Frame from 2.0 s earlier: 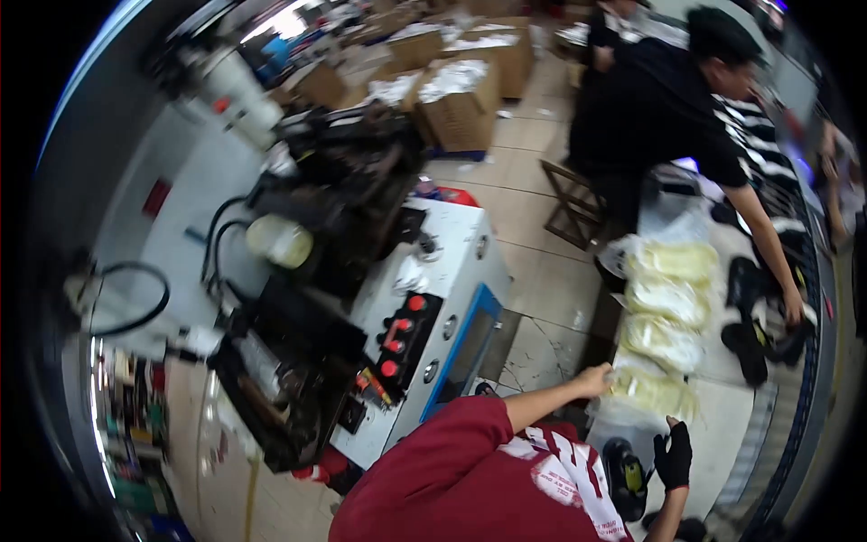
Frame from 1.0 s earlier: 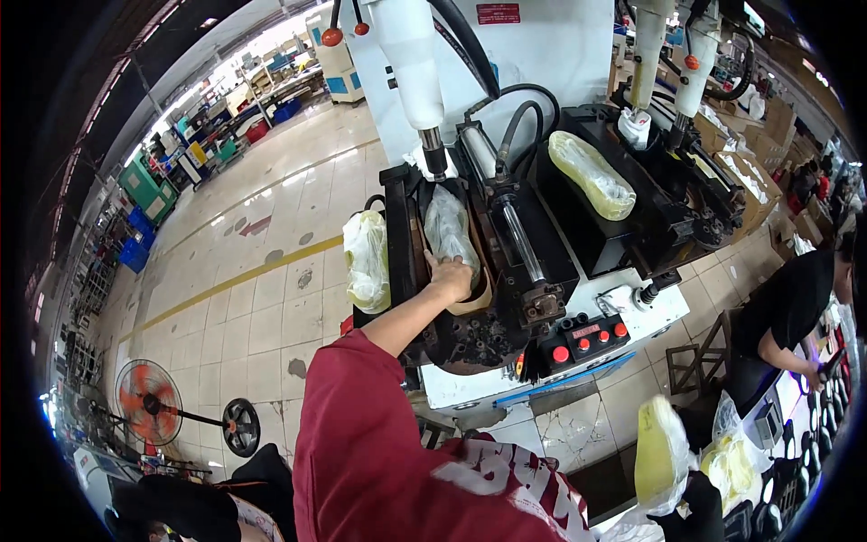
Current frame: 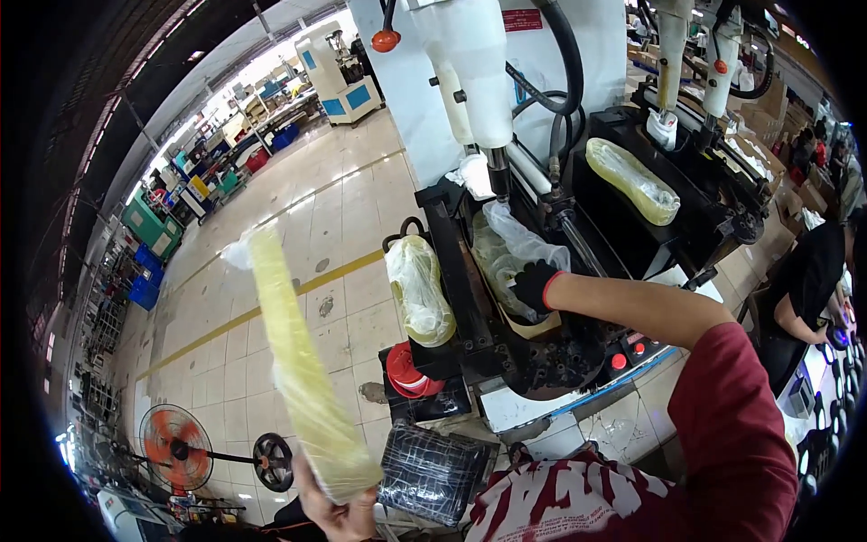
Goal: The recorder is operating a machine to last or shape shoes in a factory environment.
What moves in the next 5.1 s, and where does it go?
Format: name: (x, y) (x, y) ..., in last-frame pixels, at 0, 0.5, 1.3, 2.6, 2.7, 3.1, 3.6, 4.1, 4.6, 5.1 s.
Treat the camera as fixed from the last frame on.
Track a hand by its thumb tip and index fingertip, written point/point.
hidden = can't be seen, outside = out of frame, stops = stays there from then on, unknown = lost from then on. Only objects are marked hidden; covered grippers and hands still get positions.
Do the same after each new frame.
yellow sole mold with plastic wrap: (305, 369) (607, 308) (694, 343) (739, 357) (739, 362) (737, 368) (722, 370) (718, 386) (738, 459) (745, 476)
small white heel pad: hidden (582, 402) hidden (503, 317) (505, 273) (514, 288) hidden hidden hidden hidden
left hand: (362, 484)/(315, 443) (570, 428)/(575, 406) (583, 335)/(595, 325) (536, 317)/(522, 315) (526, 273)/(533, 265) (524, 295)/(528, 273) (512, 296)/(518, 287) (527, 268)/(505, 244) (593, 318)/(584, 308) (715, 477)/(720, 465)
right hand: (538, 301)/(527, 291) (596, 356)/(583, 334) (697, 372)/(686, 342) (743, 385)/(739, 365) (742, 387)/(737, 369) (740, 394)/(738, 376) (731, 394)/(727, 375) (726, 411)/(723, 391) (731, 473)/(731, 456) (733, 485)/(737, 477)

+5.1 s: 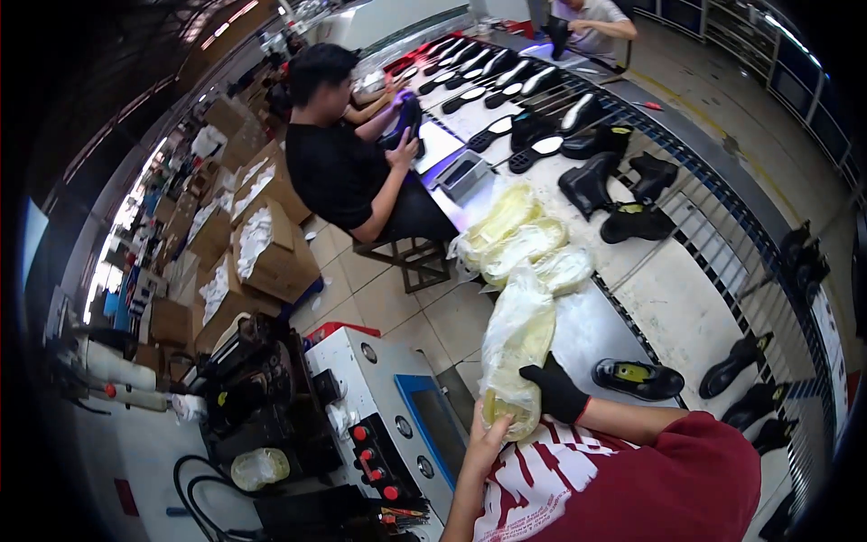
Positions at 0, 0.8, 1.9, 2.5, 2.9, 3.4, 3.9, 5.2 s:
yellow sole mold with plastic wrap: (519, 350) (266, 503) hidden hidden hidden (273, 520) stops
black ankle boot: (637, 224) (637, 224) (637, 224) (637, 224) (637, 228) (582, 245) outside outside
black ankle boot: (638, 378) (638, 378) (638, 378) (605, 349) (614, 348) stops
left hand: (508, 413)/(498, 393) (291, 500)/(295, 513) (479, 393)/(478, 382) (494, 354)/(496, 346) (489, 364)/(489, 360) (559, 302)/(540, 250) outside outside
right hand: (527, 372)/(521, 351) (482, 324)/(472, 317) (687, 369)/(676, 342) (612, 355)/(610, 335) (642, 227)/(641, 215) (605, 251)/(605, 229) (308, 383)/(266, 365) (339, 502)/(329, 506)

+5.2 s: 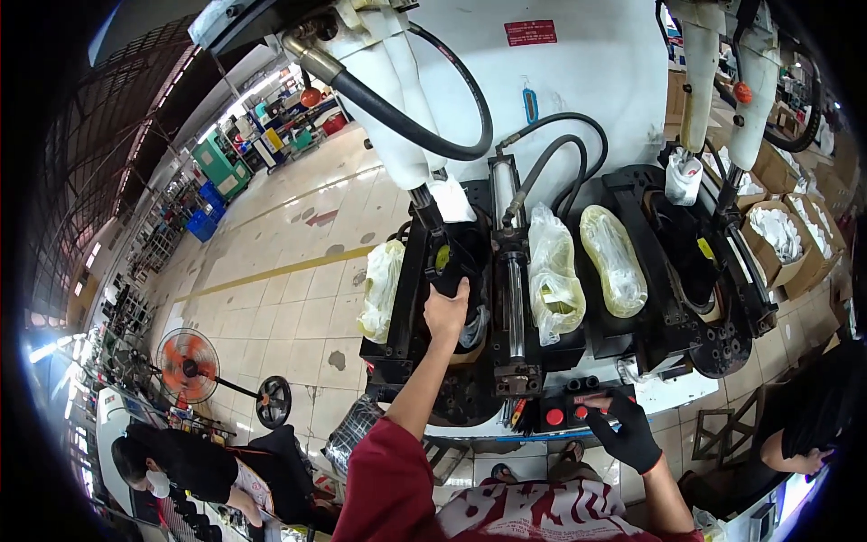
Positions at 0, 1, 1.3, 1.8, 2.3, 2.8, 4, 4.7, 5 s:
black ankle boot: (688, 257) (688, 257) (688, 257) (688, 257) (700, 245) (758, 426) outside outside outside
yellow sole mold with plastic wrap: hidden hidden hidden hidden (724, 275) hidden outside outside outside
left hand: (471, 283)/(439, 283) (469, 428)/(488, 425) (513, 492)/(532, 493) (586, 488)/(599, 476) (655, 445)/(667, 428) (715, 438)/(731, 414) outside outside outside
right hand: (590, 421)/(588, 405) (563, 433)/(564, 426) (564, 430)/(564, 412) (707, 288)/(734, 267) (710, 235)/(712, 224) (755, 483)/(770, 471) outside outside outside

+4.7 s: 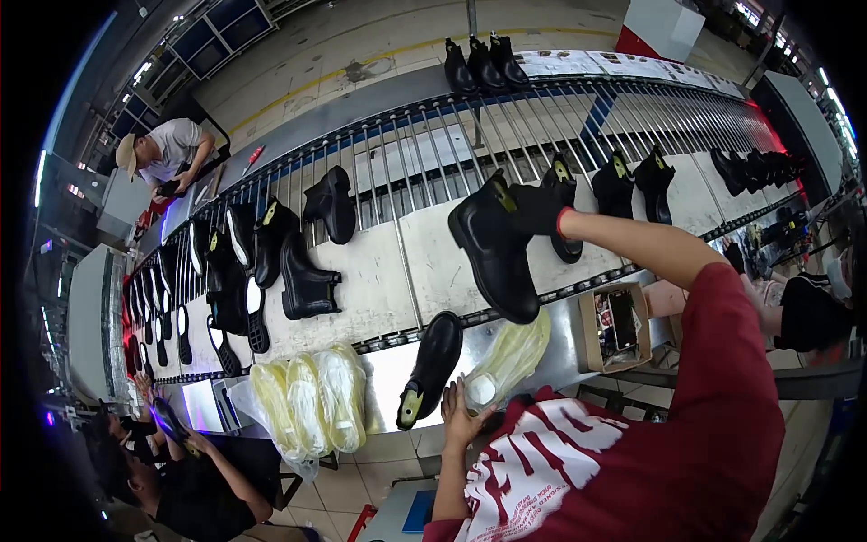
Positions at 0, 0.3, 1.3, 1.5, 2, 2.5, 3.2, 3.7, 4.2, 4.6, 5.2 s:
black ankle boot: (429, 369) (429, 369) (493, 362) (539, 351) (539, 369) (460, 365) (435, 368) (432, 349) (430, 347) (428, 350) (421, 348)
yellow sole mold with plastic wrap: (508, 360) (516, 356) (516, 356) (516, 356) (516, 356) (425, 380) (413, 387) (393, 374) (393, 364) (392, 372) (381, 357)
left hand: (495, 407)/(459, 378) (462, 430)/(444, 420) (488, 409)/(485, 383) (525, 435)/(529, 407) (457, 396)/(454, 394) (465, 383)/(434, 379) (453, 400)/(440, 384) (476, 394)/(421, 375) (477, 387)/(426, 370) (470, 389)/(420, 371) (467, 383)/(417, 368)
right hand: (500, 218)/(511, 206) (482, 194)/(489, 187) (479, 402)/(485, 379) (566, 380)/(561, 364) (580, 375)/(577, 358) (470, 376)/(486, 349) (446, 403)/(456, 379) (429, 379)/(445, 362) (440, 378)/(459, 361) (426, 380)/(449, 364) (423, 376)/(438, 361)

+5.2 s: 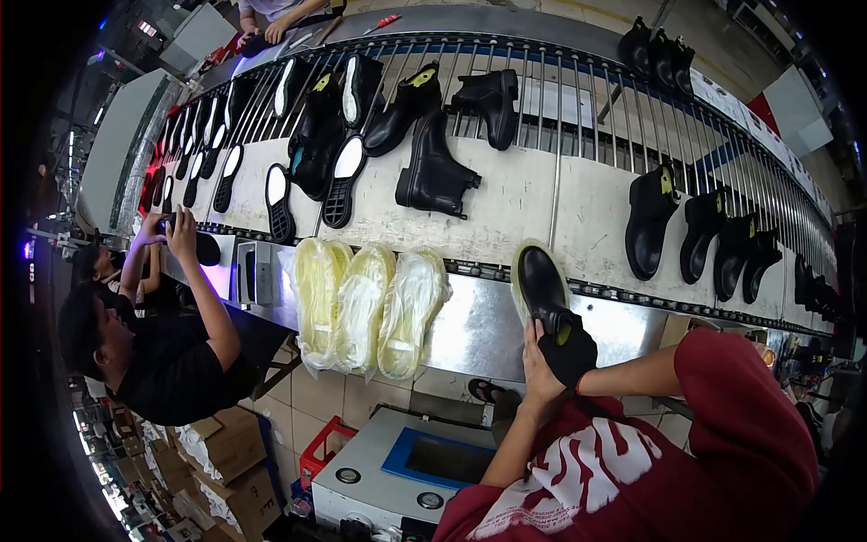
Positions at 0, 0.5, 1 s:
black ankle boot: (547, 298) (546, 295) (548, 376)
yellow sole mold with plastic wrap: (528, 294) (529, 318) (516, 444)
left hand: (578, 354)/(536, 318) (569, 353)/(533, 317) (521, 356)/(550, 342)
right hand: (545, 330)/(562, 320) (539, 331)/(552, 316) (561, 392)/(540, 360)

